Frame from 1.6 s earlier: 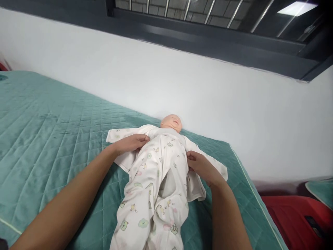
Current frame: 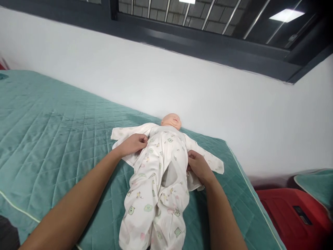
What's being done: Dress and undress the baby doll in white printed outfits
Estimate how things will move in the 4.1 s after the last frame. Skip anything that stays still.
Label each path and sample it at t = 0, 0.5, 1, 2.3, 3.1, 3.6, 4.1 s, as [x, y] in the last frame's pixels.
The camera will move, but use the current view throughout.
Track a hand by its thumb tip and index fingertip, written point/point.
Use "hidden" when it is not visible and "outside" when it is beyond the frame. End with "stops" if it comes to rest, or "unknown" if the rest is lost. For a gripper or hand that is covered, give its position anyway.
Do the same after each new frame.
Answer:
left hand: [146, 145]/[145, 147] [146, 143]/[147, 143] [151, 145]/[155, 145] unknown
right hand: [185, 160]/[187, 161] [184, 159]/[182, 159] [182, 156]/[176, 152] [181, 154]/[175, 147] [179, 152]/[175, 147] [180, 152]/[176, 151] [181, 150]/[178, 149]

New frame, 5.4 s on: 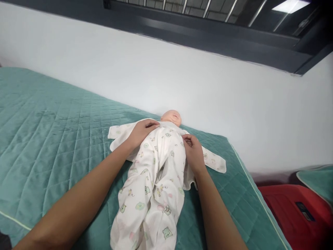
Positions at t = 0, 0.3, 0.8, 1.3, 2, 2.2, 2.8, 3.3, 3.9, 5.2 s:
white printed baby pants: [154, 182] [153, 182] [153, 181] [155, 177] [153, 181] [151, 183] [150, 186] [145, 197] [151, 188] [151, 186]
left hand: [158, 126]/[160, 126] [159, 129]/[160, 129] [159, 126]/[157, 129] [157, 123]/[156, 123] [138, 153]/[143, 141] [118, 184]/[126, 173] [115, 229]/[121, 221] outside/[103, 246] [132, 248]/[144, 239] [111, 236]/[115, 217]
right hand: [182, 139]/[181, 138] [180, 140]/[181, 141] [180, 138]/[177, 143] [181, 129]/[181, 135] [186, 167]/[185, 152] [168, 214]/[169, 193] [138, 247]/[129, 232] outside outside/[160, 245] [135, 241]/[133, 237]

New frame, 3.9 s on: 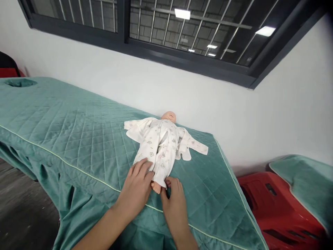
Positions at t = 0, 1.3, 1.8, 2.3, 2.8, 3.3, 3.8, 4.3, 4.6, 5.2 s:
white printed baby pants: [158, 150] [158, 149] [158, 150] [158, 157] [161, 153] stops
white printed baby shirt: [164, 130] [164, 130] [164, 130] [164, 130] [164, 130] [164, 130] [165, 132] [165, 132] [164, 134] [165, 137]
left hand: [148, 178]/[154, 176] [134, 178]/[135, 171] [134, 188]/[137, 185] [145, 148]/[150, 144] [156, 148]/[158, 143] [153, 145]/[154, 144] [143, 151]/[151, 151] [140, 140]/[142, 139] [136, 137]/[132, 133] [132, 131]/[131, 132]
right hand: [164, 186]/[163, 181] [149, 176]/[148, 176] [150, 183]/[145, 182] [170, 158]/[165, 154] [173, 156]/[169, 155] [174, 159]/[171, 161] [177, 157]/[176, 162] [189, 154]/[186, 155] [189, 156]/[194, 156] [199, 147]/[198, 150]

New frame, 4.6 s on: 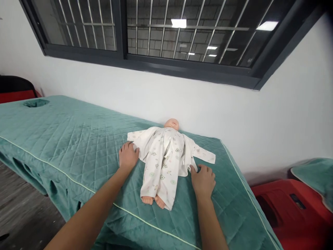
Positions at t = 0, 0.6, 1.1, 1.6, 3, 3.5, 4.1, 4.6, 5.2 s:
white printed baby shirt: [168, 142] [168, 144] [167, 141] [169, 150] [169, 154] stops
left hand: [138, 148]/[135, 144] [134, 143]/[133, 144] [157, 137]/[157, 142] [168, 128]/[170, 128] [172, 129]/[173, 129] [172, 129]/[174, 129] [171, 130]/[173, 126] [168, 132]/[172, 128] [169, 130]/[175, 129]
right hand: [194, 166]/[200, 166] [203, 157]/[203, 161] [176, 144]/[176, 150] [173, 128]/[176, 133] [175, 129]/[173, 129] [174, 131]/[173, 129] [174, 131]/[172, 130] [174, 132]/[174, 131] [177, 132]/[172, 131]

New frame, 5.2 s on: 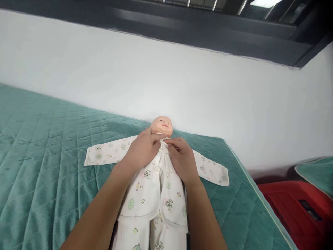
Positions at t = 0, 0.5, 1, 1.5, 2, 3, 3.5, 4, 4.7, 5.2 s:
left hand: [158, 140]/[167, 136] [157, 139]/[164, 138] [156, 139]/[164, 136] [157, 146]/[162, 145] [159, 155]/[160, 156] [158, 156]/[157, 155] [157, 157]/[157, 152] [156, 156]/[155, 154] [151, 157]/[158, 155] [155, 175]/[155, 174]
right hand: [171, 144]/[163, 142] [170, 144]/[162, 142] [169, 146]/[160, 139] [167, 147]/[168, 148] [166, 159]/[167, 160] [157, 160]/[162, 153] [155, 161]/[159, 151] [156, 162]/[159, 150] [165, 155]/[163, 154] [160, 179]/[173, 187]

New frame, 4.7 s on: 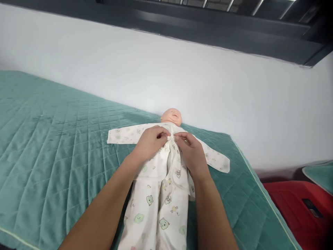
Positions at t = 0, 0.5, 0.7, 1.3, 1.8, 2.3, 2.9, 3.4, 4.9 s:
left hand: [166, 137]/[171, 137] [170, 148]/[169, 150] [169, 153]/[170, 155] [171, 149]/[169, 150] [172, 151]/[171, 152] [173, 151]/[171, 150] [172, 153]/[169, 153] [162, 153]/[169, 150] [150, 129]/[152, 125]
right hand: [177, 136]/[175, 137] [173, 153]/[184, 160] [177, 155]/[182, 162] [173, 144]/[175, 157] [176, 143]/[177, 154] [173, 143]/[174, 156] [174, 142]/[174, 148] [173, 143]/[174, 148] [184, 137]/[183, 128]

